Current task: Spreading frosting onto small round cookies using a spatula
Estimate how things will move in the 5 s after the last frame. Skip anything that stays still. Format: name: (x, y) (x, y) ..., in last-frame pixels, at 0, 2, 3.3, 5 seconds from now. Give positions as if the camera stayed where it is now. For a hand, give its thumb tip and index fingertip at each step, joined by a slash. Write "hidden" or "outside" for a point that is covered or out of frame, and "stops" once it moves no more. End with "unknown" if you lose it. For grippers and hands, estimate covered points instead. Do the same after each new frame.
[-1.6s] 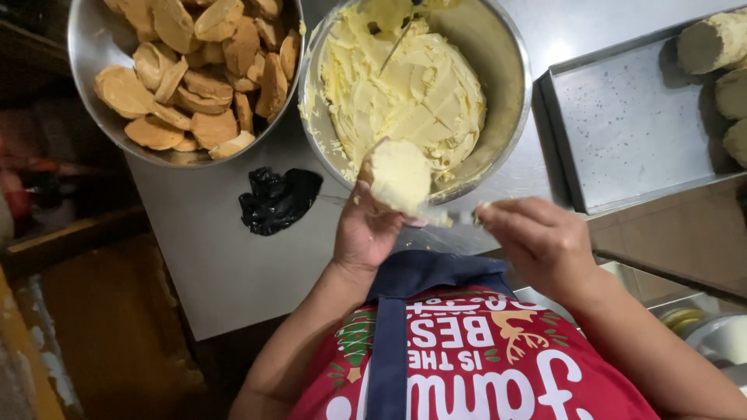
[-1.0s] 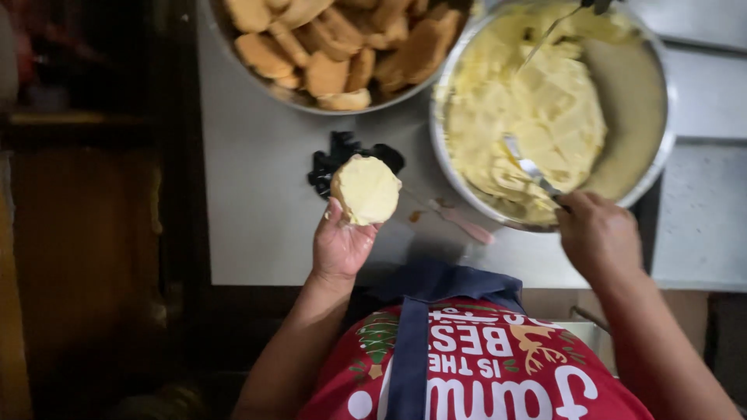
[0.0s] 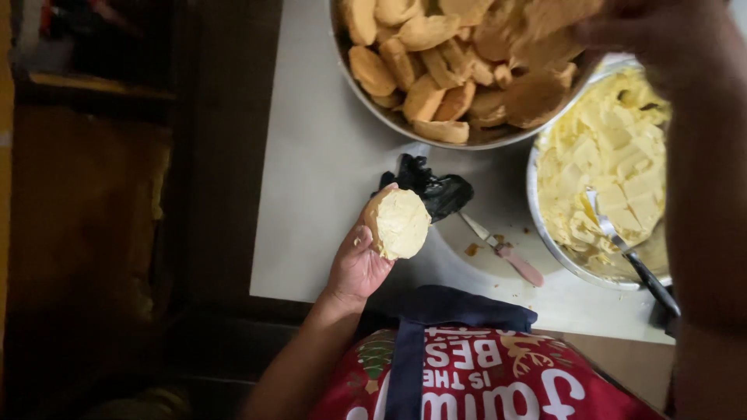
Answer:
round cookie with frosted face: (397, 223) (388, 233) (505, 267) (338, 205)
left hand: (366, 232)/(393, 189) (361, 240)/(380, 200) (495, 271)/(492, 229) (309, 207)/(339, 180)

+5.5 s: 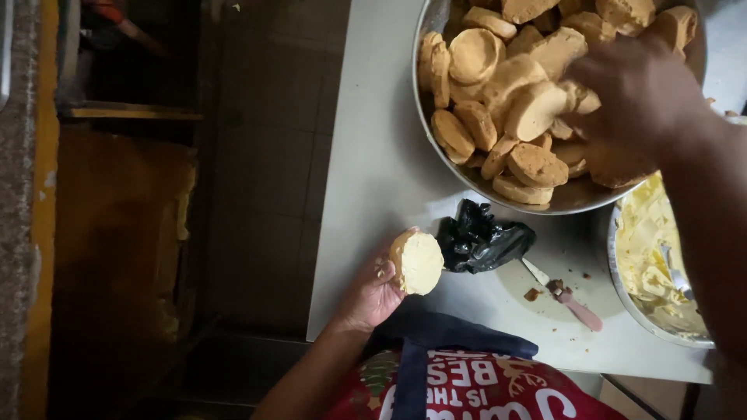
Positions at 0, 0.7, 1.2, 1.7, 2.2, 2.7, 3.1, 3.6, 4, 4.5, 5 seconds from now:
round cookie with frosted face: (417, 262) (407, 267) (476, 288) (625, 359) (636, 390) (653, 419) (626, 399) (642, 373) (642, 354) (584, 320) (572, 325)
round golden cookie: hidden hidden (614, 233) (683, 375) outside outside outside (638, 396) (637, 378) (563, 318) (551, 321)
left hand: (391, 269)/(414, 234) (380, 274)/(405, 235) (456, 300)/(469, 247) (615, 363)/(611, 313) (628, 391)/(629, 367) outside/(622, 391) outside/(605, 387) (642, 416)/(622, 359) (641, 384)/(617, 342) (560, 317)/(561, 311) (549, 321)/(548, 312)
right hand: (552, 113)/(562, 76) (549, 95)/(536, 67) (638, 250)/(646, 253) (711, 390)/(724, 363) outside/(697, 399) outside/(698, 419) outside/(673, 408) (657, 417)/(681, 373) (664, 404)/(664, 350) (681, 336)/(649, 317) (694, 327)/(699, 313)

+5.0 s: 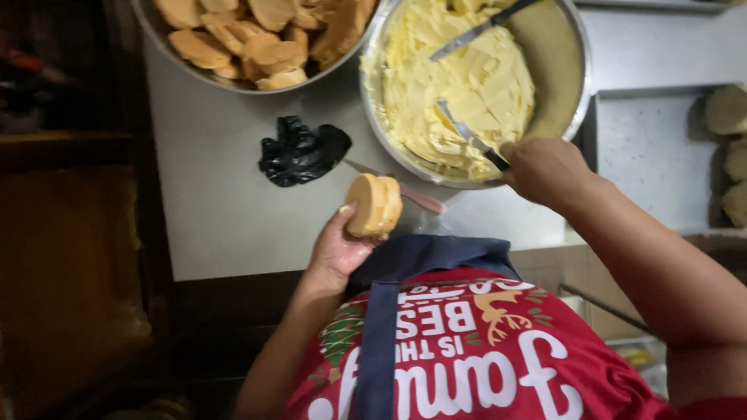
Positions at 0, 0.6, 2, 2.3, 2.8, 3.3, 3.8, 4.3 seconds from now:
round cookie with frosted face: (388, 204) (392, 196) (432, 192) (439, 195) (443, 176) (410, 191) (381, 171) (405, 170)
round golden cookie: (366, 204) (370, 198) (411, 183) (417, 193) (423, 170) (385, 189) (356, 171) (385, 163)
black-handled offset spatula: (487, 152) (491, 92) (522, 182) (525, 187) (500, 204) (495, 122) (455, 154) (487, 187)
left hand: (354, 201)/(370, 199) (352, 188)/(371, 184) (406, 157)/(436, 155) (419, 174)/(446, 173) (421, 154)/(439, 157) (377, 167)/(394, 167) (339, 161)/(361, 165) (375, 150)/(399, 151)
right hand: (501, 177)/(510, 164) (511, 99)/(505, 93) (554, 194)/(540, 177) (563, 189)/(544, 181) (532, 218)/(516, 209) (512, 129)/(505, 125) (473, 162)/(470, 163) (513, 199)/(507, 190)

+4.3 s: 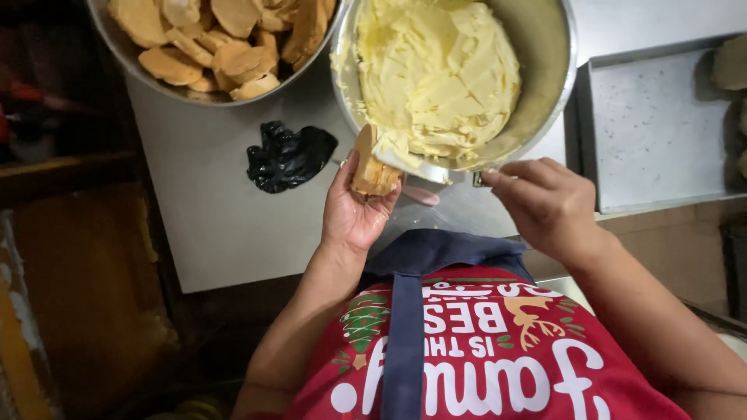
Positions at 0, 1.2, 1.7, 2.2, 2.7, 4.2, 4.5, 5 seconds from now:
round cookie with frosted face: (388, 166) (357, 162) (369, 159) (393, 163) (407, 182) (419, 188) (412, 175) (426, 193)
round golden cookie: (366, 161) (334, 164) (349, 159) (371, 162) (385, 174) (395, 179) (390, 172) (403, 182)
black-handled offset spatula: (469, 177) (460, 127) (475, 162) (473, 180) (490, 173) (488, 169) (477, 181) (488, 169)
left hand: (354, 149)/(380, 148) (321, 165)/(334, 161) (334, 157)/(361, 148) (357, 143)/(388, 135) (374, 159)/(409, 158) (391, 164)/(422, 162) (391, 154)/(416, 153) (396, 168)/(426, 167)
right hand: (499, 187)/(491, 178) (471, 133)/(462, 128) (500, 166)/(485, 151) (497, 183)/(485, 177) (510, 185)/(501, 170) (514, 179)/(503, 168) (500, 194)/(493, 182) (503, 175)/(494, 162)

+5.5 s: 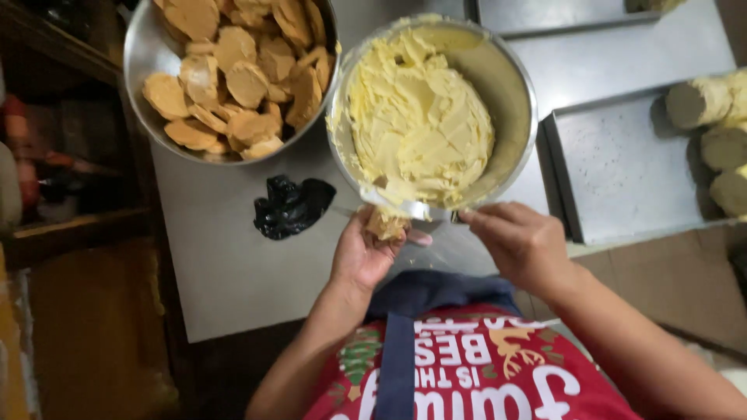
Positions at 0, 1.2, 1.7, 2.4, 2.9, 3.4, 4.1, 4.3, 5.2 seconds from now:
round cookie with frosted face: (396, 215) (354, 212) (378, 227) (393, 232) (389, 212) (393, 220) (375, 220) (375, 224) (381, 206)
round golden cookie: (378, 213) (333, 216) (358, 225) (370, 227) (369, 208) (374, 218) (352, 218) (353, 224) (360, 206)
black-handled offset spatula: (449, 215) (462, 202) (449, 211) (458, 215) (444, 228) (454, 216) (486, 182) (499, 139) (459, 223)
left hand: (375, 204)/(394, 202) (325, 222)/(339, 211) (351, 212)/(375, 212) (369, 220)/(394, 210) (362, 207)/(381, 203) (378, 204)/(392, 205) (350, 225)/(356, 212) (352, 233)/(348, 209) (352, 213)/(368, 207)
right hand: (472, 227)/(463, 224) (480, 203)/(469, 204) (472, 216)/(460, 206) (479, 217)/(468, 208) (477, 234)/(463, 231) (479, 220)/(469, 214) (503, 186)/(488, 181) (509, 148)/(502, 140) (485, 227)/(477, 217)

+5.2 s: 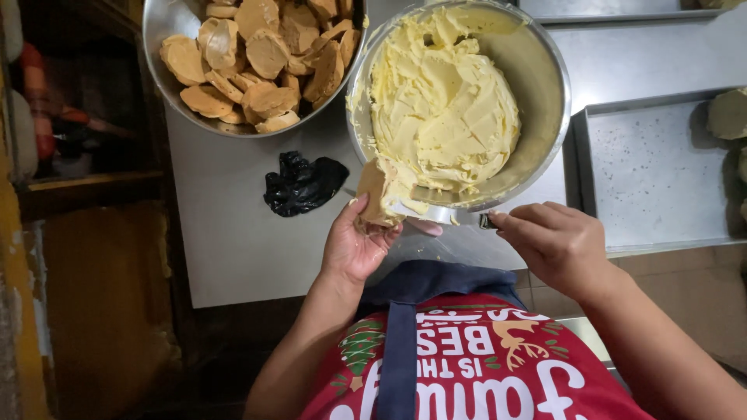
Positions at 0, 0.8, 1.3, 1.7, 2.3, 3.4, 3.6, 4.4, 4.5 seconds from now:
round cookie with frosted face: (396, 192) (407, 197) (406, 197) (409, 191) (414, 200) (412, 200) (412, 198) (405, 204) (404, 200)
round golden cookie: (373, 191) (384, 191) (384, 189) (389, 186) (394, 193) (391, 191) (390, 190) stops
black-handled offset spatula: (476, 219) (474, 234) (464, 230) (463, 213) (483, 191) (455, 223) (466, 231) (464, 208) (462, 209)
left hand: (366, 197)/(382, 192) (372, 201)/(389, 201) (380, 188)/(398, 190) (387, 188)/(401, 191) (385, 191)/(407, 196) (379, 186)/(403, 186) (388, 191)/(407, 195) (382, 191)/(400, 191) (383, 191)/(400, 192)
right hand: (503, 226)/(496, 215) (505, 245)/(495, 237) (497, 233)/(489, 232) (486, 222)/(480, 216) (500, 197)/(491, 190) (480, 241)/(472, 230) (490, 234)/(475, 225) (478, 218)/(472, 204) (477, 223)/(471, 209)

